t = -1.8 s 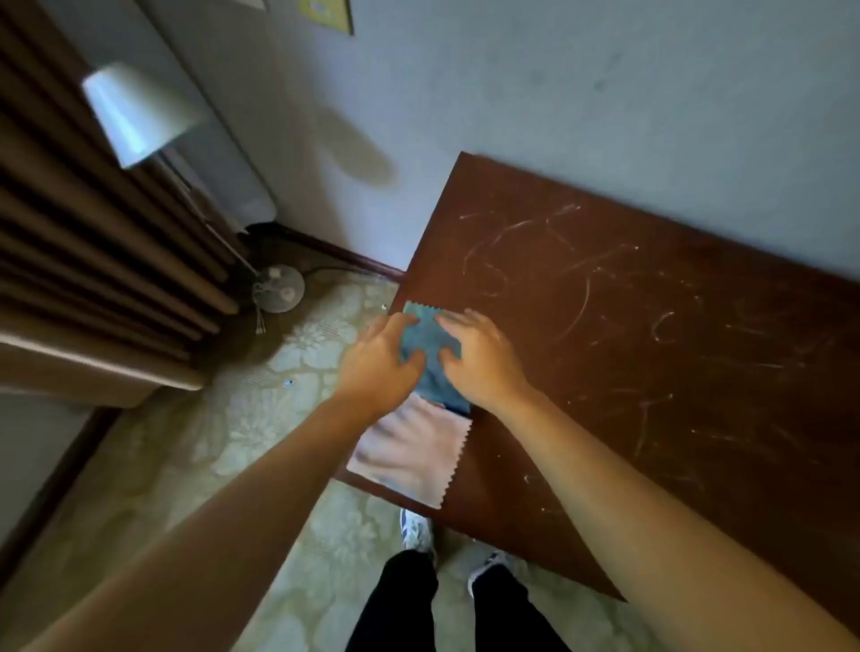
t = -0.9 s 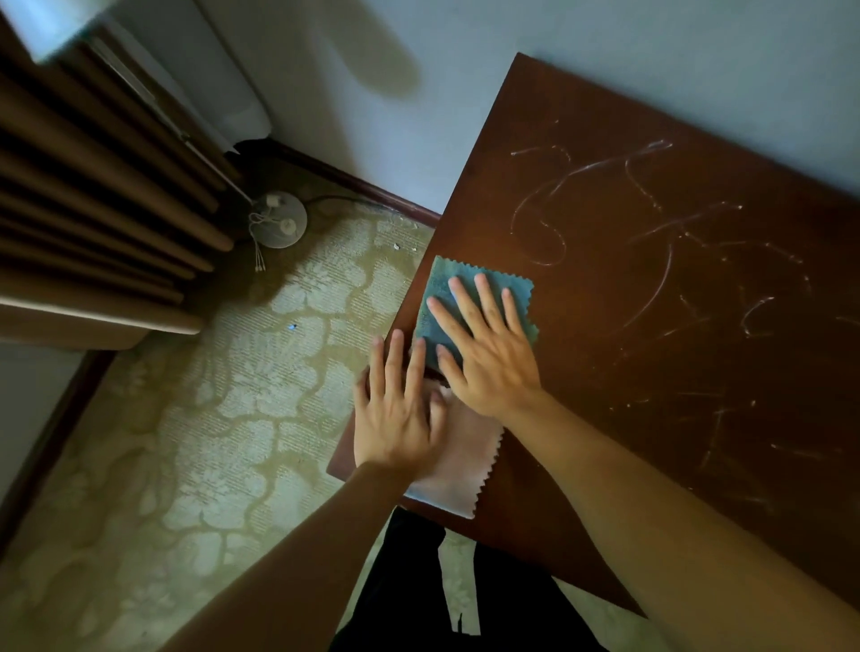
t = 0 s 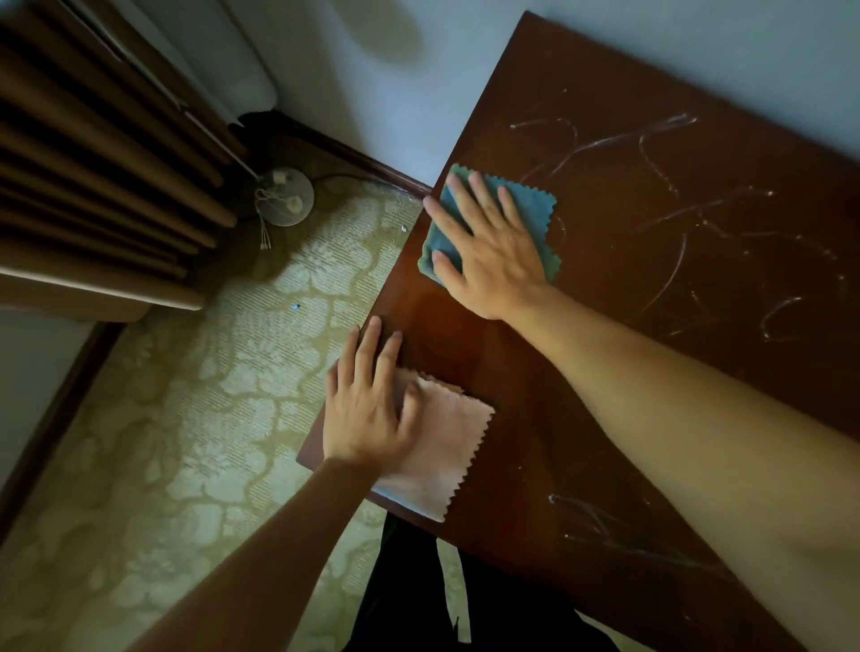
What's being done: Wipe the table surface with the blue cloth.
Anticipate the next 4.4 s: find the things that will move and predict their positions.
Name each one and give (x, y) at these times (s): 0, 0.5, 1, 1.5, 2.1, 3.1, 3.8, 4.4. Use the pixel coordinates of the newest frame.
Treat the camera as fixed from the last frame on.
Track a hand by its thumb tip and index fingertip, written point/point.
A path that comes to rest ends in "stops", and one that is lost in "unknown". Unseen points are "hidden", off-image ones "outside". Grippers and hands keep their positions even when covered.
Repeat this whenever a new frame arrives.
blue cloth: (489, 233) (514, 227) (551, 194) (553, 189) (538, 114) (587, 105) (638, 123) (690, 149)
left hand: (416, 380)/(391, 334) (434, 314)/(412, 279) (464, 223)/(448, 187) (469, 221)/(448, 184) (467, 222)/(445, 187) (468, 220)/(444, 187) (478, 221)/(452, 177) (547, 255)/(542, 209)
right hand: (436, 257)/(435, 199) (461, 247)/(474, 186) (497, 210)/(514, 154) (497, 203)/(511, 143) (486, 125)/(500, 70) (529, 117)/(544, 60) (582, 120)/(614, 72) (630, 155)/(660, 99)

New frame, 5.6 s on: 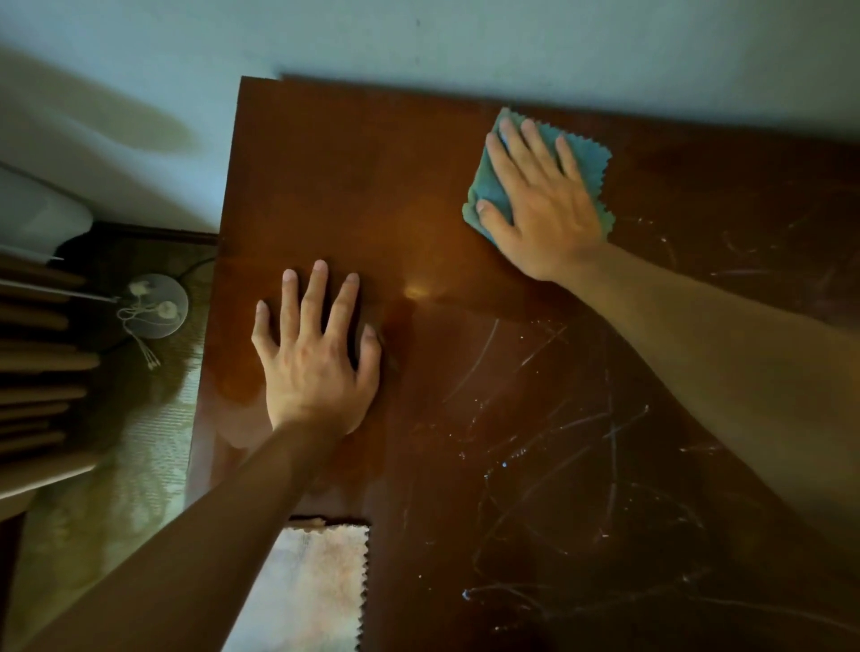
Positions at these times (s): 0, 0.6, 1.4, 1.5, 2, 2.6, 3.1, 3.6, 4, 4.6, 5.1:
blue cloth: (540, 184) (491, 251) (457, 371) (462, 330) (434, 383) (463, 393) (473, 436) (467, 530) (451, 589) (476, 618) (599, 596)
left hand: (366, 325)/(344, 276) (364, 326)/(342, 275) (372, 338)/(347, 278) (371, 337)/(348, 280) (343, 365)/(329, 313) (357, 467)/(347, 408) (360, 465)/(346, 408) (361, 465)/(345, 406) (361, 465)/(345, 408) (480, 458)/(469, 399) (500, 457)/(473, 397)
right hand: (481, 198)/(497, 136) (431, 278)/(436, 210) (397, 402)/(397, 328) (402, 354)/(409, 282) (366, 415)/(374, 335) (400, 420)/(408, 346) (409, 461)/(421, 385) (403, 557)/(407, 477) (380, 612)/(399, 530) (406, 632)/(441, 553) (533, 597)/(566, 527)

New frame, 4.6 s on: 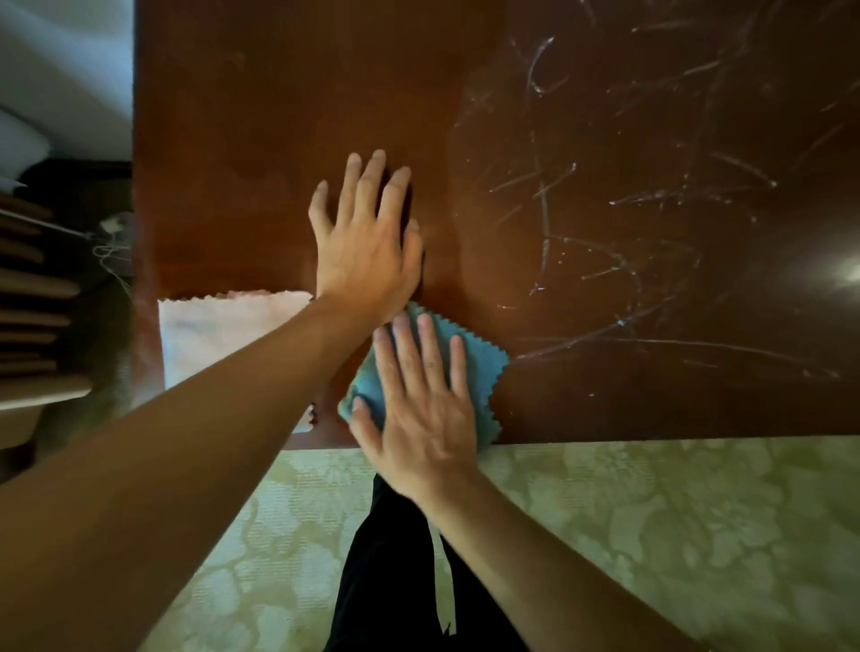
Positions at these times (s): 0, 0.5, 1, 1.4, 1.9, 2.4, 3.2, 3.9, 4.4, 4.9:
blue cloth: (425, 380) (538, 347) (564, 333) (545, 320) (521, 331) (508, 301) (491, 372) (505, 265) (515, 241) (527, 196)
left hand: (410, 219)/(396, 167) (431, 221)/(403, 174) (431, 222)/(402, 172) (430, 223)/(402, 175) (432, 223)/(404, 176) (426, 226)/(403, 178) stops
right hand: (357, 393)/(387, 327) (476, 355)/(504, 294) (505, 354)/(512, 290) (483, 344)/(488, 277) (465, 357)/(466, 286) (450, 323)/(457, 258) (433, 400)/(441, 325) (447, 290)/(453, 224) (456, 265)/(463, 203) (465, 223)/(473, 155)

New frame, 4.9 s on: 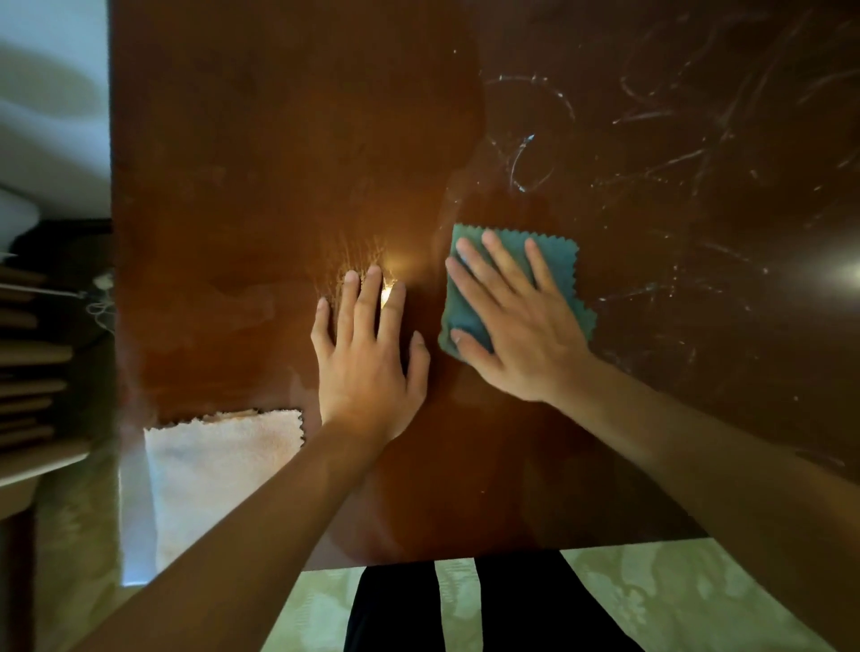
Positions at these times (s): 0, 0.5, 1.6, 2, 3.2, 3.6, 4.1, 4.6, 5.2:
blue cloth: (516, 296) (491, 286) (505, 191) (521, 152) (513, 69) (501, 76) (545, 120) (589, 119) (615, 87)
left hand: (412, 328)/(390, 283) (402, 273)/(383, 231) (401, 274)/(383, 233) (425, 176)/(406, 133) (432, 155)/(405, 114) (431, 156)/(406, 117) (432, 156)/(407, 117) (438, 157)/(407, 118) (526, 223)/(500, 178)
right hand: (454, 325)/(460, 254) (435, 320)/(430, 250) (442, 226)/(445, 158) (461, 182)/(456, 117) (455, 100)/(455, 36) (449, 108)/(436, 51) (489, 158)/(476, 100) (531, 147)/(524, 91) (555, 119)/(550, 60)

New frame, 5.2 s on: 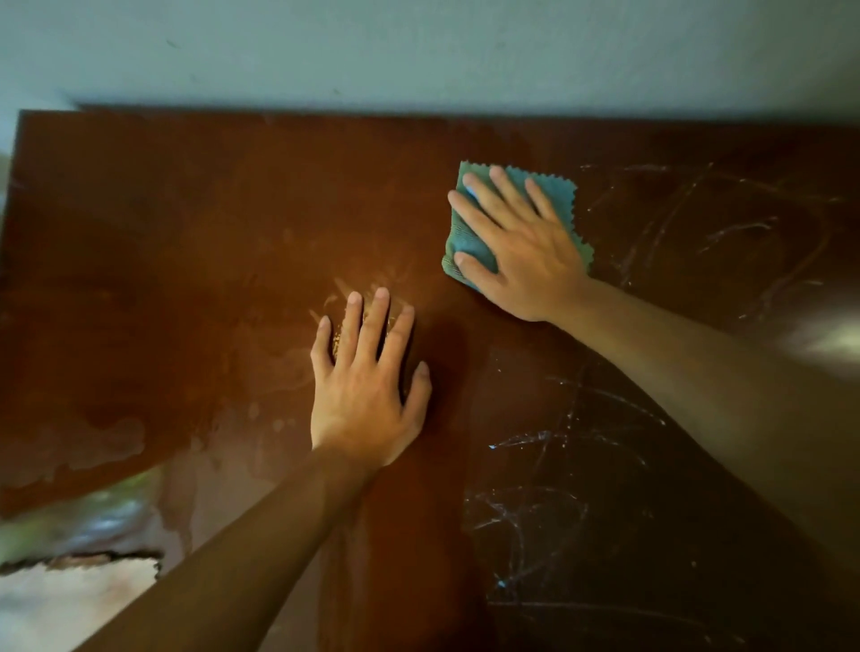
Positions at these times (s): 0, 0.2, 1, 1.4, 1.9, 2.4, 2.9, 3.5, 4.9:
blue cloth: (516, 229) (515, 180) (495, 309) (517, 325) (530, 346) (543, 391) (547, 499) (479, 599) (590, 622)
left hand: (419, 360)/(401, 307) (420, 360)/(399, 307) (424, 359)/(402, 304) (424, 357)/(404, 302) (426, 369)/(411, 310) (432, 385)/(428, 326) (443, 478)/(441, 415) (445, 479)/(444, 416) (450, 482)/(443, 417)
right hand: (456, 255)/(456, 195) (456, 205)/(456, 146) (435, 335)/(438, 268) (455, 348)/(461, 281) (465, 365)/(473, 298) (480, 398)/(498, 336) (479, 500)/(496, 432) (414, 585)/(457, 523) (531, 581)/(603, 549)

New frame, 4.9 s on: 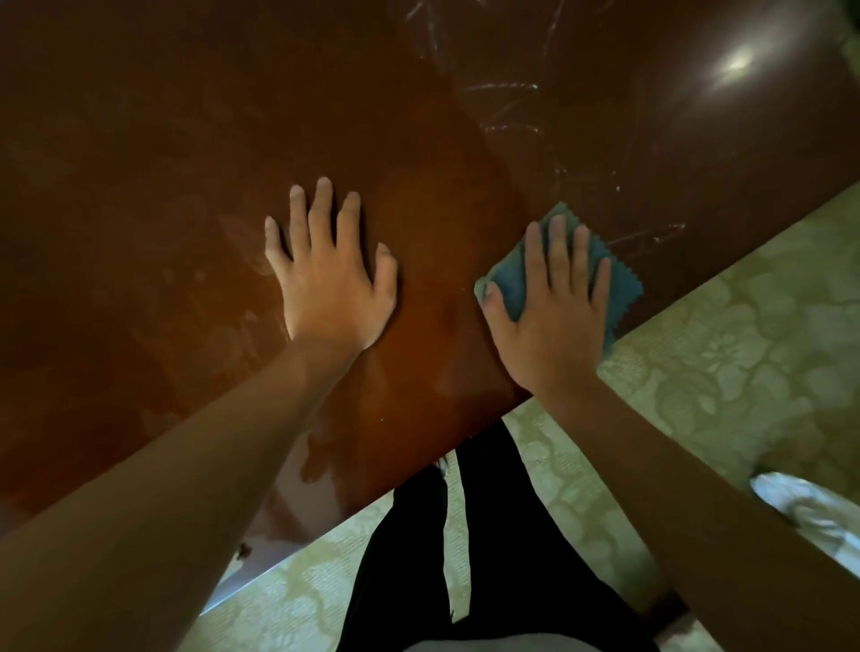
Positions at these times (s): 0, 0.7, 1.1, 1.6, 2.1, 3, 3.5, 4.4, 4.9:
blue cloth: (559, 284) (562, 261) (586, 261) (589, 260) (567, 259) (621, 145) (590, 113) (542, 116) (498, 59)
left hand: (382, 239)/(347, 195) (381, 240)/(346, 194) (395, 234)/(371, 189) (480, 205)/(463, 153) (480, 209)/(460, 158) (475, 207)/(459, 161) (475, 208)/(460, 162) stops
right hand: (496, 282)/(543, 229) (497, 263)/(538, 208) (524, 261)/(554, 205) (529, 263)/(556, 207) (500, 262)/(537, 205) (565, 150)/(584, 97) (530, 123)/(540, 70) (492, 161)/(472, 103) (447, 95)/(434, 38)

